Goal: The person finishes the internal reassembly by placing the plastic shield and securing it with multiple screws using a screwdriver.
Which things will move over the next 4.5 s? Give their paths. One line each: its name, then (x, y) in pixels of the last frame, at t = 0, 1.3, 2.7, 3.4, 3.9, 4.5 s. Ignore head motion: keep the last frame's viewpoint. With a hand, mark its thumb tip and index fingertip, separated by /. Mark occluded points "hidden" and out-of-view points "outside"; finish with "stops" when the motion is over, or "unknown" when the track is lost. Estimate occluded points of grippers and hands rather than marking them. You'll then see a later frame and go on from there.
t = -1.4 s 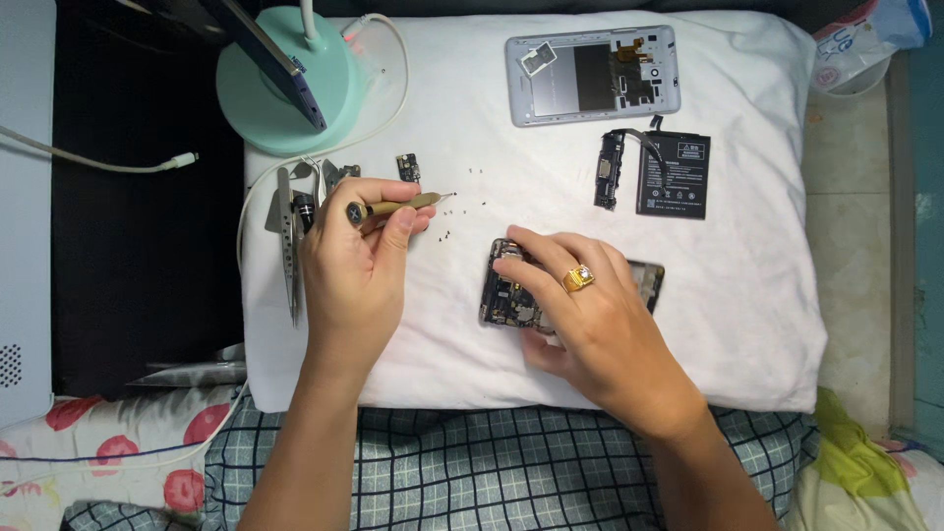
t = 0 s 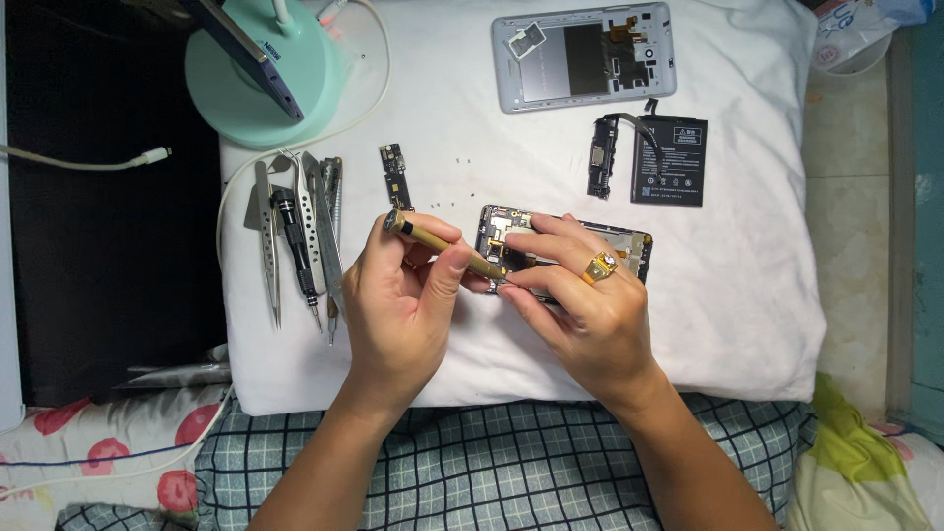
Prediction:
gold precision screwdriver: (445, 246) hidden hidden hidden hidden (352, 211)
left hand: (461, 247)/(450, 241) (474, 268)/(459, 235) (484, 285)/(496, 268) (469, 281)/(490, 275) (473, 276)/(485, 269) (376, 216)/(343, 178)
right hand: (505, 284)/(516, 285) (496, 290)/(496, 245) (492, 285)/(500, 264) (496, 281)/(499, 264) (496, 285)/(496, 241) (497, 289)/(507, 236)

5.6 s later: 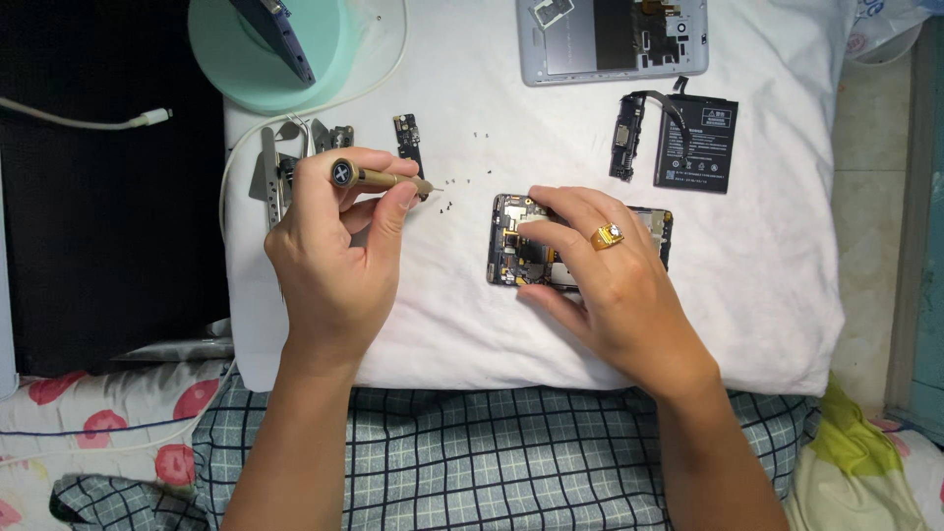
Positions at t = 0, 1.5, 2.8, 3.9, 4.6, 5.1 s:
gold precision screwdriver: (382, 180) (394, 188) (466, 226) (465, 234) (481, 242) hidden
left hand: (402, 182)/(381, 165) (410, 187)/(391, 176) (482, 228)/(463, 213) (481, 250)/(444, 217) (493, 257)/(465, 228) (509, 260)/(498, 241)
right hand: (520, 283)/(527, 229) (524, 283)/(527, 235) (528, 255)/(538, 262) (502, 296)/(532, 243) stops

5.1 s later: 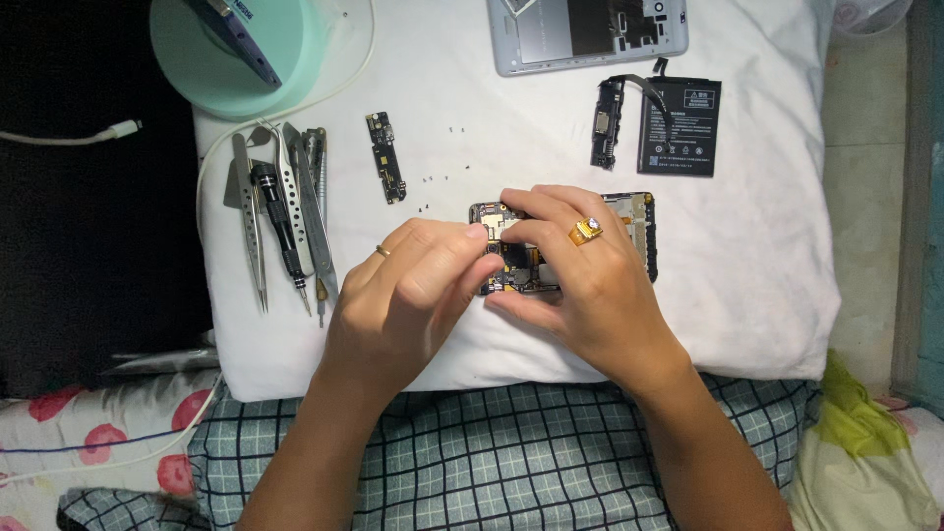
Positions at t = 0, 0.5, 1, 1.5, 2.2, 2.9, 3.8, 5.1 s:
gold precision screwdriver: hidden hidden hidden hidden hidden hidden (412, 194) (443, 236)
left hand: (489, 256)/(471, 238) (484, 248)/(498, 235) (481, 246)/(502, 238) (498, 256)/(515, 246) (498, 257)/(529, 256) (483, 257)/(484, 226) (421, 198)/(408, 188) (448, 242)/(436, 220)
right hand: (489, 286)/(511, 239) (491, 285)/(510, 232) (489, 284)/(509, 233) (486, 282)/(508, 237) (491, 276)/(509, 241) (485, 290)/(510, 238) (485, 293)/(514, 241) (523, 241)/(536, 247)

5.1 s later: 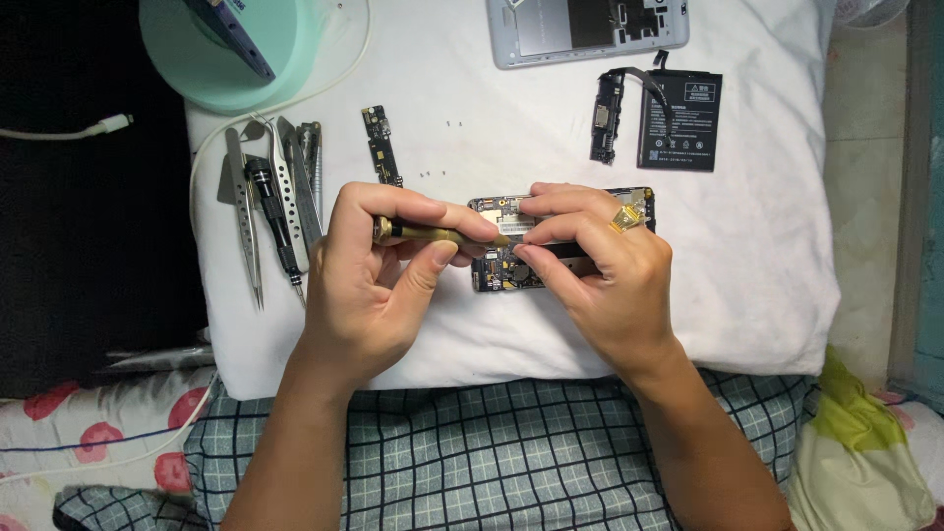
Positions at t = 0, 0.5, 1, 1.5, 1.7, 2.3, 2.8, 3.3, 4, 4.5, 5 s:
gold precision screwdriver: (440, 235) (443, 236) (373, 210) (344, 189) (344, 188) (361, 190) (378, 181) (388, 171) (423, 218) stops
left hand: (446, 241)/(432, 219) (452, 243)/(442, 218) (387, 215)/(353, 185) (361, 182)/(331, 168) (361, 178)/(336, 171) (371, 185)/(357, 182) (379, 181)/(386, 178) (392, 183)/(397, 166) (407, 215)/(403, 184) (413, 216)/(410, 188) (418, 217)/(412, 188)
right hand: (521, 239)/(534, 245) (520, 238)/(535, 246) (521, 240)/(530, 243) (466, 237)/(474, 239) (470, 228)/(464, 199) (541, 198)/(534, 201) (530, 205)/(518, 208) (535, 203)/(523, 203) (504, 223)/(517, 214) (514, 217)/(522, 226) (514, 217)/(524, 225)

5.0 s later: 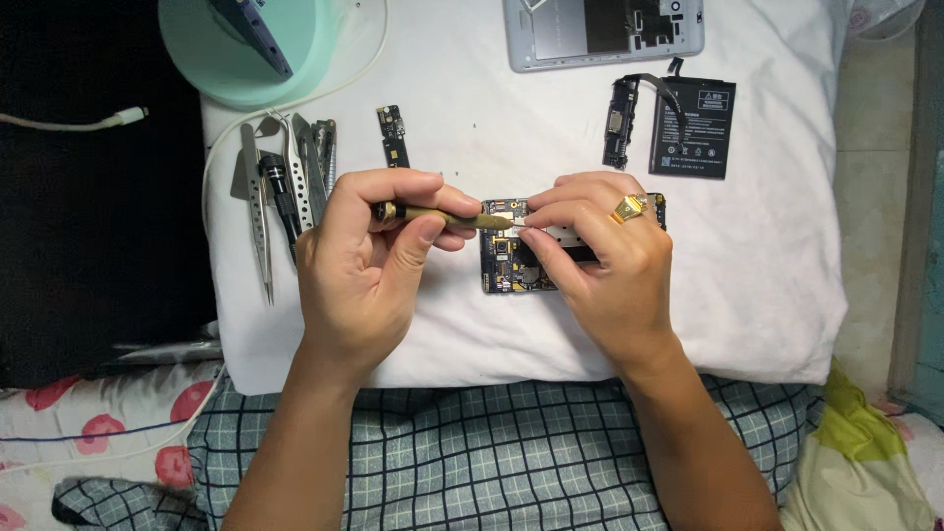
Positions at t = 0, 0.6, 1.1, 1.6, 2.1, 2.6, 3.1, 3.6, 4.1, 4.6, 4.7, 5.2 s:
gold precision screwdriver: (443, 217) (426, 225) (444, 244) hidden hidden hidden hidden (428, 201) (425, 189) (416, 194) (432, 198) (357, 178)
opened phone chassis: (574, 243) (573, 241) (571, 244) (574, 243) (576, 243) (574, 242) (573, 243) (570, 244) (572, 243) (575, 247) (576, 249) (591, 254)
left hand: (433, 216)/(427, 187) (424, 234)/(400, 196) (459, 252)/(430, 228) (489, 234)/(494, 222) (500, 238)/(512, 203) (499, 236)/(509, 198) (489, 223)/(498, 191) (448, 218)/(396, 144) (441, 206)/(410, 157) (437, 200)/(423, 181) (446, 204)/(434, 184) (379, 178)/(364, 170)
right hand: (526, 218)/(536, 226) (502, 240)/(523, 205) (481, 265)/(509, 207) (478, 264)/(509, 208) (477, 264)/(510, 212) (477, 269)/(509, 216) (475, 276)/(505, 215) (471, 288)/(500, 217) (508, 303)/(514, 205) (520, 293)/(527, 213) (519, 289)/(528, 214) (532, 304)/(592, 201)

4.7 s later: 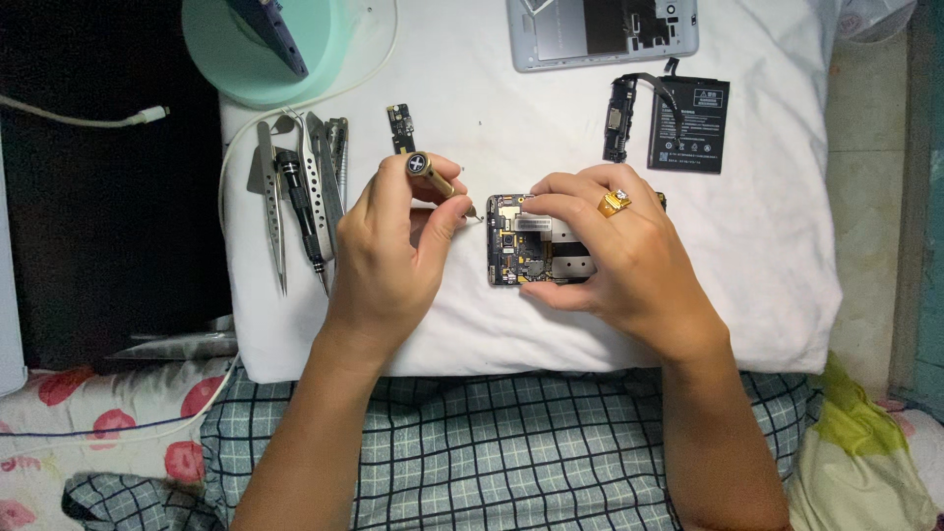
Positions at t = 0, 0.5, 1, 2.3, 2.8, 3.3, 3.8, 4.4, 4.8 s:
gold precision screwdriver: (443, 186) (374, 165) (309, 166) (352, 194) stops
opened phone chassis: (578, 239) (592, 238) (652, 220) (568, 251) (569, 258) stops
small black circuit board: (401, 130) (401, 130) (401, 130) (401, 130) (401, 130) (401, 130) (405, 145) (467, 223) (498, 252)
left hand: (454, 194)/(443, 175) (392, 169)/(377, 162) (321, 166)/(315, 158) (517, 319)/(537, 194) (475, 249)/(485, 182) (415, 196)/(417, 150) (415, 191)/(410, 162) (440, 212)/(428, 180) (482, 229)/(475, 210)
right hand: (523, 280)/(532, 206) (536, 289)/(593, 190) (693, 179)/(711, 106) (649, 256)/(658, 199) (692, 181)/(706, 141) (682, 175)/(674, 152) (698, 177)/(681, 163) (609, 224)/(597, 218) (530, 266)/(522, 269)

